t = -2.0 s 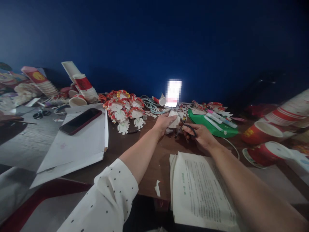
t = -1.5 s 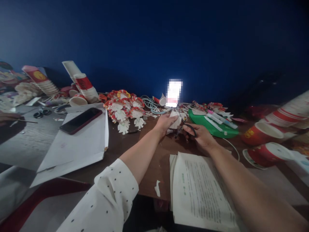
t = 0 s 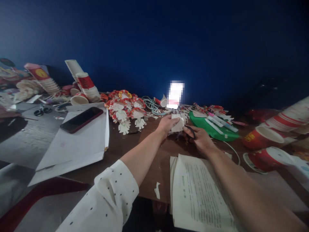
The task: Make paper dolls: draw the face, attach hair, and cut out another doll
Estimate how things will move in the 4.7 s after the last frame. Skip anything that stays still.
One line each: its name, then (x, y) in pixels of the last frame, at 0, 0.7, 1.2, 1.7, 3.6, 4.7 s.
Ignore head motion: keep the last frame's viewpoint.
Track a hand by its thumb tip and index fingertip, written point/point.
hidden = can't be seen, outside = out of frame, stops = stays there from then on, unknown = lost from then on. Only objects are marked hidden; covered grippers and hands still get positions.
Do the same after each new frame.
black-handled scissors: (186, 128) (184, 129) (185, 129) (185, 128) (196, 122) (200, 119)
white paper cup cutout: (178, 122) (176, 122) (177, 123) (178, 123) (182, 124) (185, 118)
left hand: (180, 118)/(180, 119) (178, 118)/(180, 120) (182, 115)/(180, 118) (182, 116)/(181, 118) (186, 124)/(184, 122) (185, 122)/(182, 122)
right hand: (183, 129)/(183, 134) (183, 128)/(180, 130) (182, 128)/(182, 133) (181, 129)/(182, 133) (188, 124)/(189, 120) (192, 123)/(194, 119)

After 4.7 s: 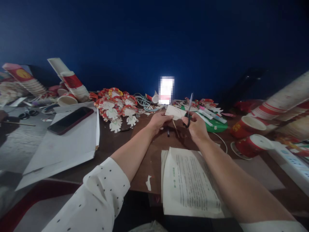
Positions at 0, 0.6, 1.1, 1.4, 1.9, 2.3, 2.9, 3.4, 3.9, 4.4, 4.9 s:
black-handled scissors: (189, 113) (183, 117) (173, 120) stops
white paper cup cutout: (175, 113) (166, 107) (162, 106) (162, 106) (163, 106) (163, 106) (163, 105) (163, 105) (166, 107) stops
left hand: (175, 116)/(172, 116) (171, 111)/(168, 114) (166, 109)/(165, 110) (166, 109)/(166, 109) (167, 109)/(166, 110) (168, 109)/(166, 110) (167, 108)/(166, 110) (167, 108)/(166, 110) (169, 111)/(169, 111) stops
right hand: (182, 117)/(184, 113) (177, 117)/(177, 116) (171, 123)/(168, 122) (172, 123)/(169, 123) stops

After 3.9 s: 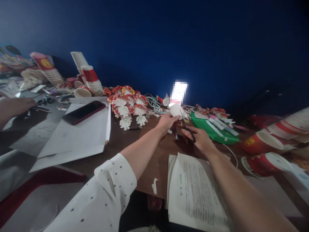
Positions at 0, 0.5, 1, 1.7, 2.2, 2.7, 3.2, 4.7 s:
right hand: (181, 129)/(178, 128) (182, 129)/(178, 130) (181, 129)/(178, 129) (181, 128)/(181, 134) (181, 128)/(178, 130) (181, 128)/(178, 128) (182, 127)/(179, 128) (183, 127)/(184, 134)

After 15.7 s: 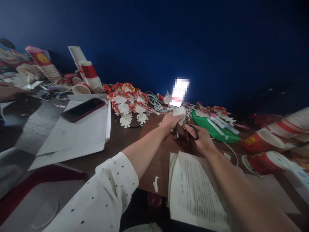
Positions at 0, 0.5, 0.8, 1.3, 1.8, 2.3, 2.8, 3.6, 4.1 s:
black-handled scissors: (187, 124) (187, 124) (187, 125) (187, 125) (186, 126) (199, 121) (197, 120) (202, 121) (197, 122)
white paper cup cutout: (179, 114) (179, 114) (179, 114) (180, 114) (179, 114) (178, 112) (179, 111) (184, 118) (188, 117)
left hand: (183, 115)/(183, 116) (183, 115)/(182, 117) (183, 115)/(182, 116) (185, 116)/(183, 115) (185, 115)/(182, 117) (184, 116)/(181, 114) (184, 115)/(180, 115) (187, 121)/(184, 119) (188, 120)/(182, 122)
right hand: (185, 125)/(185, 133) (184, 127)/(187, 134) (183, 125)/(185, 133) (182, 125)/(184, 133) (181, 125)/(181, 132) (193, 120)/(190, 120) (191, 122)/(188, 120) (195, 121)/(194, 117) (190, 124)/(187, 121)

